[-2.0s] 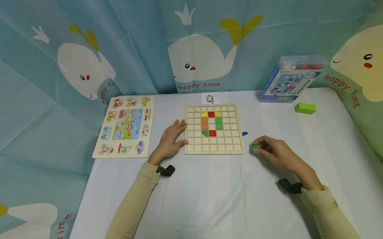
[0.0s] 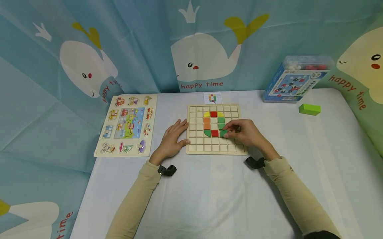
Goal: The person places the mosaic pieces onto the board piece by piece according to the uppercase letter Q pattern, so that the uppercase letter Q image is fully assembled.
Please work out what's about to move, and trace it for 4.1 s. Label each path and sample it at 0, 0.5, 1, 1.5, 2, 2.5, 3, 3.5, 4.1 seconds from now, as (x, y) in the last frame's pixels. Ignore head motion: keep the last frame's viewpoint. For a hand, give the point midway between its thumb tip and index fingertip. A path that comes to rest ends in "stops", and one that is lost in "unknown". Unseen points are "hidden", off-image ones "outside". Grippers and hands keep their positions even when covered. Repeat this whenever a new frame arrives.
right hand: (231, 134) (230, 133) (232, 132) (234, 132) (251, 126) (256, 133) (258, 137) (258, 139) (257, 141)

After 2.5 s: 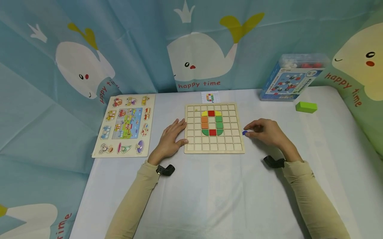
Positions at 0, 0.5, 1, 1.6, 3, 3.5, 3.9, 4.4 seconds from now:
blue semicircle mosaic piece: (245, 133) (245, 134) (246, 138) (246, 138) (224, 137) (220, 138) stops
right hand: (253, 132) (255, 135) (256, 137) (254, 140) (234, 140) (230, 141) (230, 143) (236, 139)

